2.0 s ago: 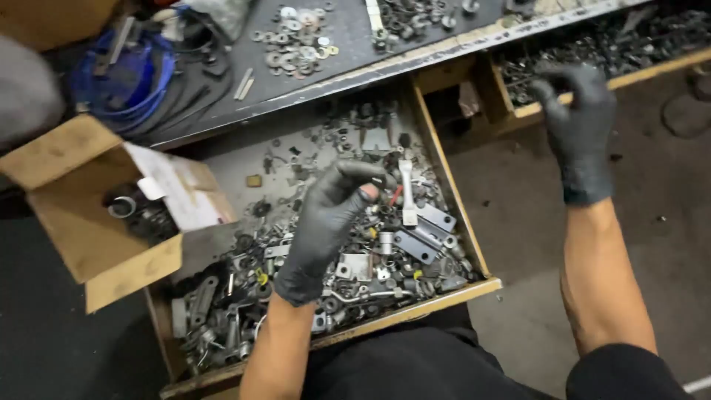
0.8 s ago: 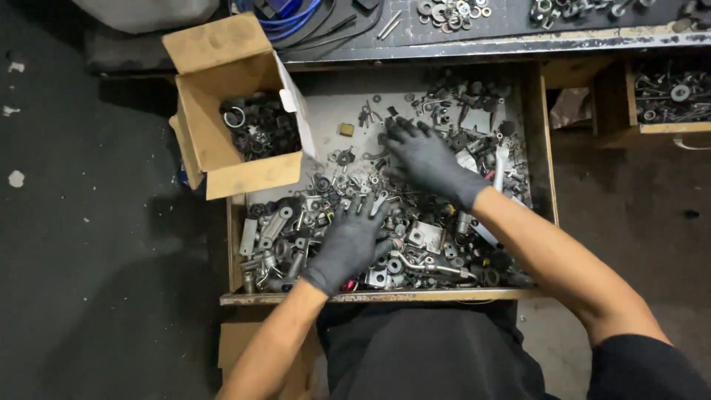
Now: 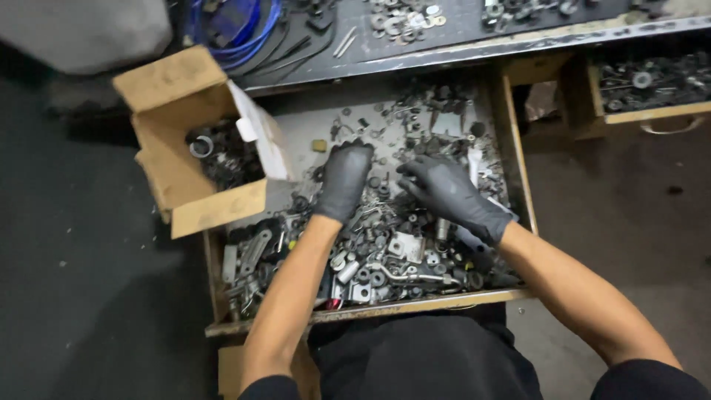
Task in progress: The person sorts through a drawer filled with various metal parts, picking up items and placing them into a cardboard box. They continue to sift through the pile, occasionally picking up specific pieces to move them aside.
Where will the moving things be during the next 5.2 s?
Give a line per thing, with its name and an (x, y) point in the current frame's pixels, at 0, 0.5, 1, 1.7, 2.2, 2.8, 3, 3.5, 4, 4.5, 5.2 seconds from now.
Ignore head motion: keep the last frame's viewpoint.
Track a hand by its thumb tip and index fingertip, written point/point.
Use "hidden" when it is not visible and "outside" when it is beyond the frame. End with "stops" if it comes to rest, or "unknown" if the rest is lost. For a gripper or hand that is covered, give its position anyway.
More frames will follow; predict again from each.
left hand: (369, 161)/(367, 160) (436, 178)/(435, 128) (420, 172)/(426, 150) (383, 170)/(374, 159) (340, 152)/(325, 119) (337, 144)/(326, 127) (350, 140)/(334, 120) (384, 168)/(388, 141) (403, 151)/(404, 132) (225, 145)/(193, 109) (393, 190)/(394, 165)
right hand: (401, 183)/(401, 171) (440, 155)/(443, 146) outside (409, 90)/(425, 98) (421, 164)/(419, 125) (402, 158)/(421, 157) (378, 202)/(380, 161) (413, 225)/(413, 194) (435, 184)/(432, 159) (461, 106)/(451, 90) (418, 162)/(418, 143)

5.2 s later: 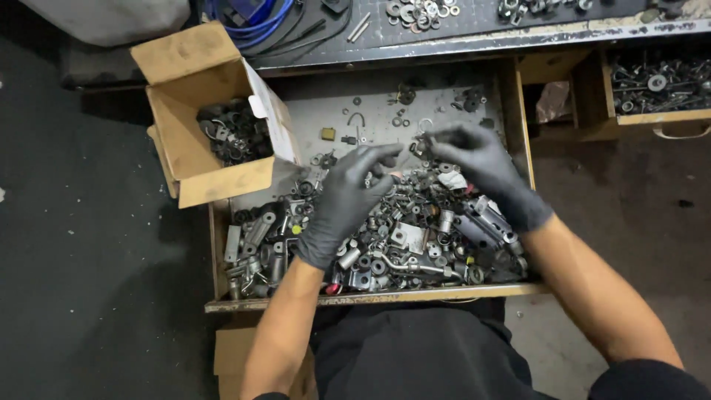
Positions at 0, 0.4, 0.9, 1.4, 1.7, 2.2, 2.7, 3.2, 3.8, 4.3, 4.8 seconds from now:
steel hex nut: (421, 146) (459, 197) (459, 224) hidden hidden hidden hidden hidden hidden hidden hidden
dark round bushing: (407, 96) (407, 96) (407, 96) (407, 96) (407, 96) (423, 117) (444, 145) (472, 191) (405, 208) (352, 221) (360, 232)
left hand: (398, 176)/(400, 151) (454, 207)/(450, 181) (456, 230)/(447, 212) (461, 213)/(470, 194) (415, 204)/(420, 180) (396, 106)/(411, 92) (444, 157)/(438, 133) (473, 206)/(463, 183) (350, 195)/(341, 180) (347, 231)/(346, 206) (362, 232)/(354, 228)
right hand: (424, 149)/(425, 131) (453, 203)/(449, 182) (465, 231)/(464, 212) (468, 218)/(465, 194) (624, 203)/(626, 179) (599, 180)/(590, 168) (497, 184)/(502, 160) (468, 200)/(471, 185) (455, 192)/(431, 180) (477, 180)/(456, 170) (454, 191)/(434, 180)

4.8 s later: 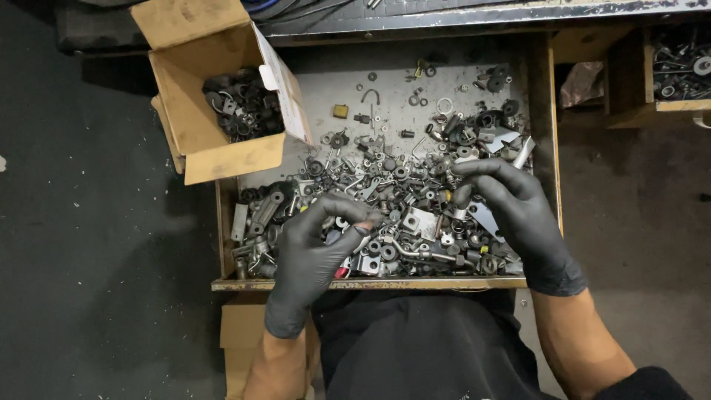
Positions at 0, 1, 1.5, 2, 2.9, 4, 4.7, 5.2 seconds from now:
left hand: (377, 219)/(369, 214) (458, 151)/(455, 111) (475, 165)/(481, 124) (453, 187)/(458, 154) (447, 192)/(459, 163) (230, 114)/(220, 68) (431, 73)/(426, 71) (345, 135)/(332, 122)
right hand: (477, 178)/(455, 166) (503, 157)/(499, 141) (525, 143)/(519, 135) (523, 146)/(515, 138) (444, 218)/(452, 209) (490, 158)/(485, 142) (491, 156)/(486, 146) (487, 155)/(480, 145)

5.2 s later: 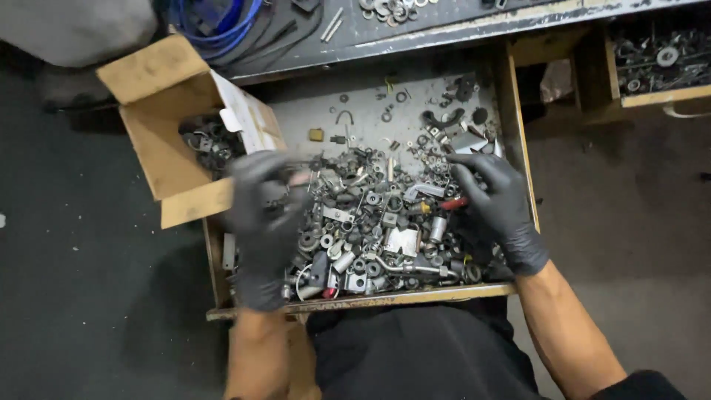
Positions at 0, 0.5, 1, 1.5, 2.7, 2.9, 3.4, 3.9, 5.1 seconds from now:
yellow wire scrap: (389, 84) (389, 84) (389, 84) hidden (372, 203) (373, 204) (406, 210) (581, 192) hidden
thin metal ring: hidden hidden hidden hidden (360, 196) (363, 206) (397, 215) hidden hidden
small dark bolt: hidden hidden (436, 91) (461, 154) hidden hidden hidden hidden hidden
left hand: (308, 167)/(292, 158) (368, 180)/(364, 162) (388, 111)/(382, 106) (391, 92)/(388, 92) (366, 210)/(364, 170) (372, 219)/(364, 185) (401, 228)/(398, 196) (356, 217)/(372, 209) (388, 207)/(387, 178)
right hand: (455, 168)/(448, 160) (435, 121)/(450, 117) (434, 97)/(440, 69) (477, 169)/(467, 147) (416, 205)/(393, 200) (391, 218)/(371, 209) (414, 221)/(413, 215) (584, 211)/(596, 205) (453, 208)/(415, 167)

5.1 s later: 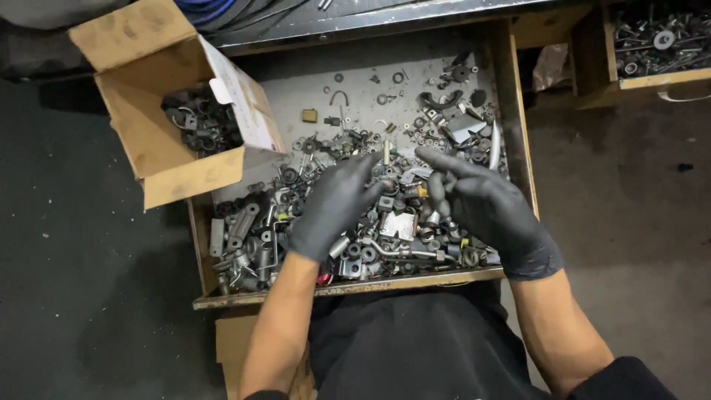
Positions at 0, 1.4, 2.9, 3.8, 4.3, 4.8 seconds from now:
left hand: (387, 191)/(385, 161) (398, 80)/(388, 77) (281, 131)/(271, 131) (403, 188)/(396, 145) (355, 202)/(345, 182) (203, 160)/(168, 137)
right hand: (458, 188)/(418, 148) (461, 180)/(458, 151) (432, 121)/(427, 99) (422, 173)/(427, 164) (463, 153)/(458, 127) (459, 142)/(451, 126)

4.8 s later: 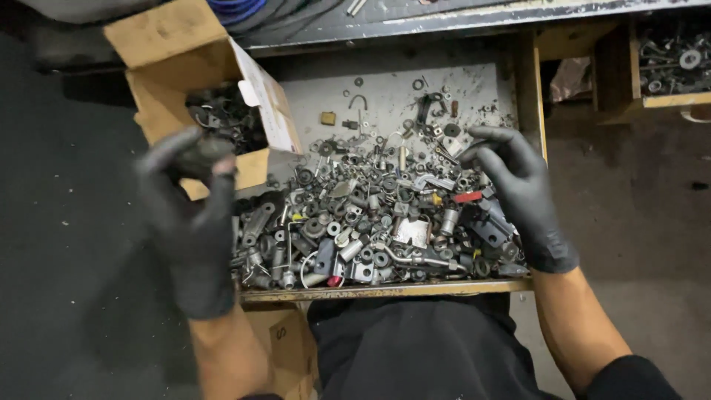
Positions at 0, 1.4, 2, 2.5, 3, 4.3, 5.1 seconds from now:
left hand: (227, 158)/(196, 134) (369, 152)/(369, 142) (455, 187)/(448, 199) (461, 149)/(484, 154) (464, 162)/(457, 140) (415, 109)/(423, 97) (411, 180)/(403, 158)
right hand: (480, 151)/(472, 134) (509, 136)/(502, 118) (452, 202)/(458, 192) (559, 111)/(565, 105) (686, 15)/outside (443, 122)/(448, 104) (492, 157)/(506, 103)

